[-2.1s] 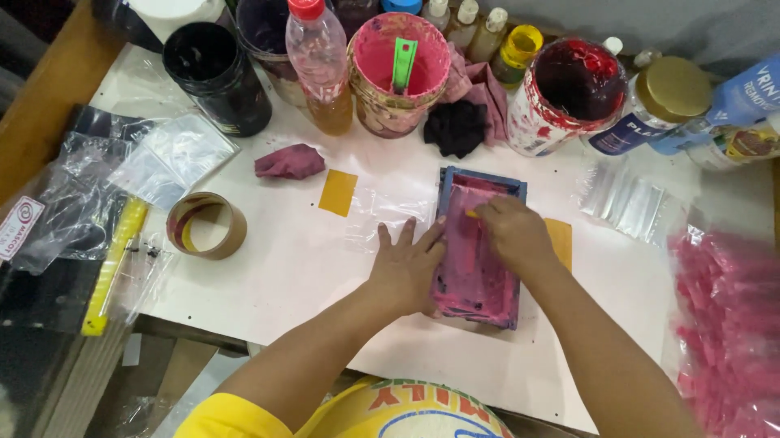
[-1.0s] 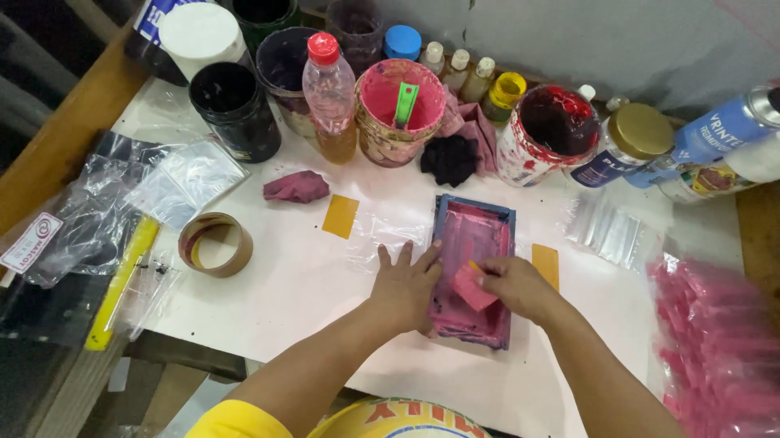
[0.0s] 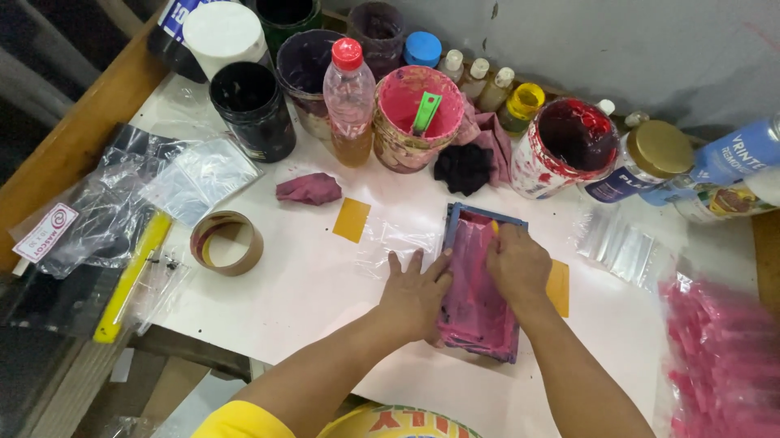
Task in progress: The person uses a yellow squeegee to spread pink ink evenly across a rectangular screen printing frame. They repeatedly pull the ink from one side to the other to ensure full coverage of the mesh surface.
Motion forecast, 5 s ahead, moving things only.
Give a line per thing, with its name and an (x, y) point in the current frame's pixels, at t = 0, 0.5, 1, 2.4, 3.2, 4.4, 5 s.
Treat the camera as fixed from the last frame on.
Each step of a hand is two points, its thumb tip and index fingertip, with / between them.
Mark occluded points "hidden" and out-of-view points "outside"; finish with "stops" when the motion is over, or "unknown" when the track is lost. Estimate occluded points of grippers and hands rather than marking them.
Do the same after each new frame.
yellow squeegee: (494, 231) (489, 224) (471, 273) (494, 237) (471, 223) (513, 233) (497, 233)
left hand: (440, 347)/(449, 275) (440, 349)/(449, 276) (441, 347)/(448, 269) (440, 349)/(449, 273) (445, 350)/(451, 255) (441, 354)/(452, 267) (440, 352)/(451, 269)
right hand: (495, 242)/(503, 244) (500, 231)/(501, 229) (484, 281)/(476, 280) (496, 248)/(504, 247) (487, 228)/(478, 228) (511, 246)/(517, 246) (497, 247)/(505, 246)

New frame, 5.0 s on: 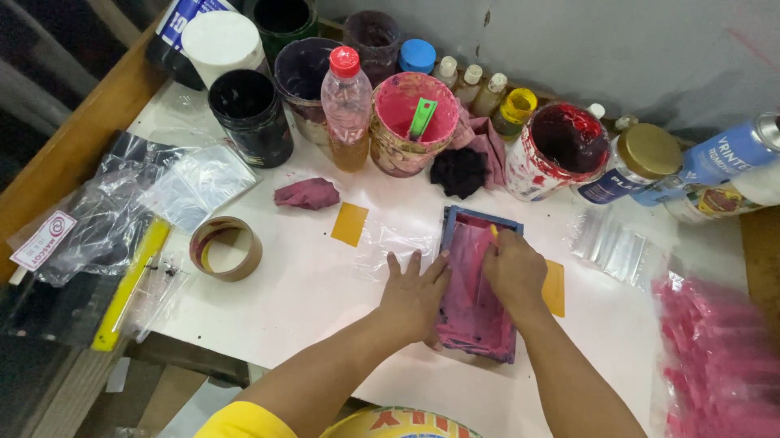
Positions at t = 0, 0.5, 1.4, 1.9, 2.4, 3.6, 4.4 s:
yellow squeegee: (492, 235) (485, 232) (476, 293) (489, 231) (486, 223) (466, 335) (487, 339)
right hand: (493, 248)/(501, 247) (499, 235)/(493, 235) (487, 298)/(482, 293) (487, 245)/(494, 246) (493, 236)/(498, 232) (468, 345)/(473, 336) (511, 332)/(497, 339)

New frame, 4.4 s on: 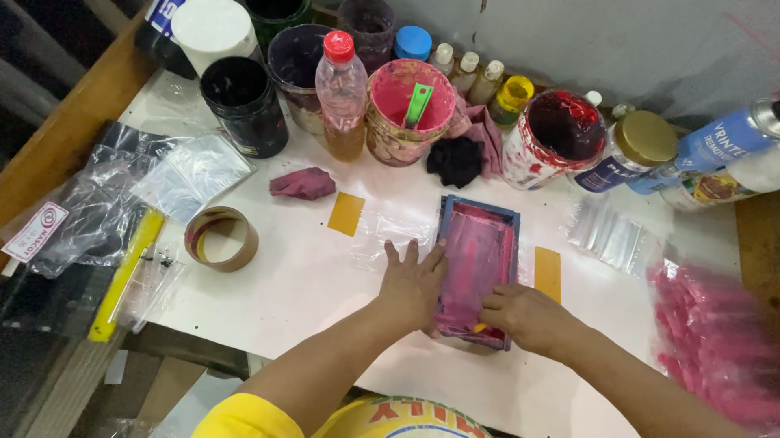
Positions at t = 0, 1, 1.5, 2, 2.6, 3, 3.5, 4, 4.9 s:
yellow squeegee: (481, 325) (490, 223) (489, 219) (474, 229) (463, 300) (486, 224) (489, 221) (484, 212) (455, 322)
right hand: (505, 317)/(492, 325) (493, 237)/(501, 234) (495, 232)/(498, 228) (482, 231)/(479, 231) (474, 311)/(472, 310) (486, 237)/(493, 237) (489, 233)/(498, 232) (495, 221)/(497, 218) (461, 331)/(468, 330)

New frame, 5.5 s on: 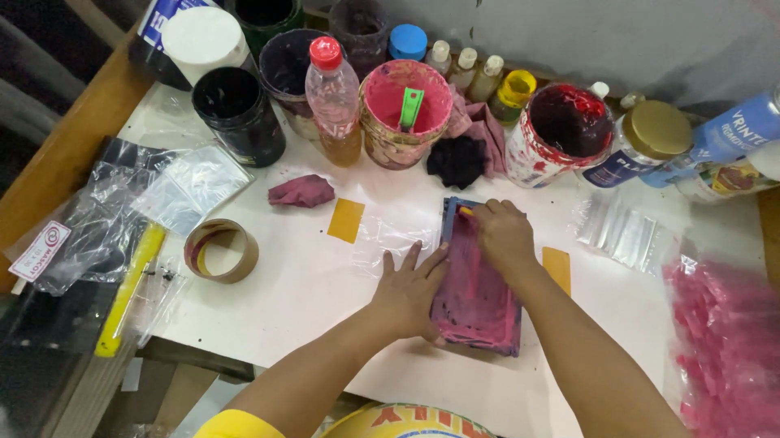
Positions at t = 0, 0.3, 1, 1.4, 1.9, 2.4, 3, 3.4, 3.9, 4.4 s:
yellow squeegee: (467, 213) (456, 276) (471, 342) (489, 325) (495, 230) (485, 235) (494, 227) (480, 226) (471, 260) (461, 342)
right hand: (482, 217)/(477, 219) (468, 281)/(464, 280) (473, 329)/(479, 332) (501, 304)/(500, 312) (492, 240)/(502, 240) (491, 243)/(498, 239) (499, 237)/(509, 234) (493, 228)/(484, 223) (489, 265)/(480, 262) (463, 343)/(467, 339)

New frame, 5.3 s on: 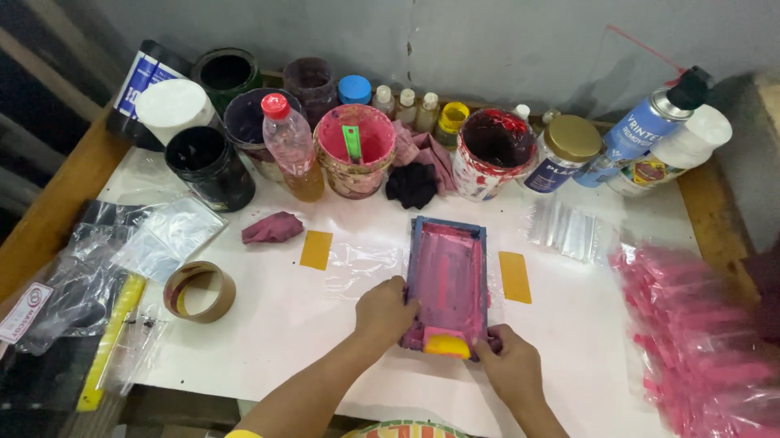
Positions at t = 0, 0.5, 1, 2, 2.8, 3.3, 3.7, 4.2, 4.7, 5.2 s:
ink-covered screen printing frame: (446, 287) (464, 275) (471, 278) (393, 280) stops
left hand: (412, 301)/(403, 300) (397, 290)/(396, 281) (404, 295)/(407, 296) (355, 308)/(351, 293) (357, 305)/(356, 287) stops
right hand: (475, 339)/(481, 339) (498, 329)/(501, 330) (504, 330)/(512, 333) (425, 352)/(433, 319) (430, 352)/(437, 320) stops

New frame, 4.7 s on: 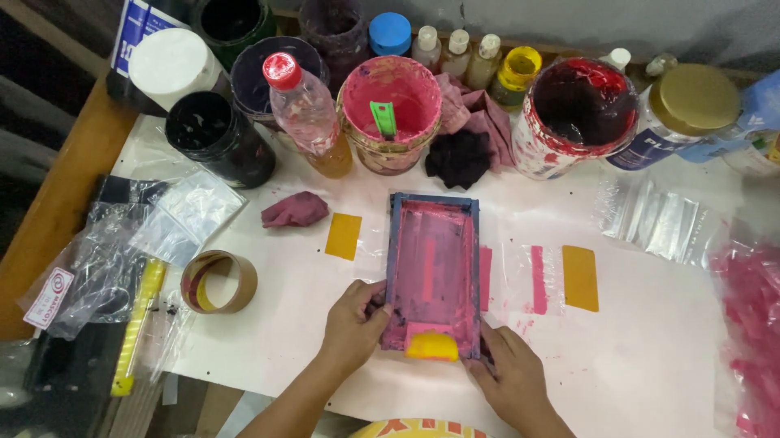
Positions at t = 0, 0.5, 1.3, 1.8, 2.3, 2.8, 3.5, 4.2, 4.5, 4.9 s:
left hand: (386, 308)/(389, 282) (387, 309)/(390, 284) (373, 306)/(374, 285) (371, 304)/(372, 278) (374, 306)/(372, 281) (391, 310)/(394, 279) (395, 302)/(402, 281) (395, 306)/(404, 279) (394, 306)/(400, 280) (395, 305)/(401, 272)
right hand: (468, 358)/(477, 317) (468, 359)/(478, 318) (476, 361)/(488, 315) (488, 347)/(495, 315) (485, 350)/(490, 317) (462, 361)/(461, 337) (503, 368)/(503, 349) (504, 369)/(504, 348) (478, 375)/(479, 351) (429, 350)/(425, 336)

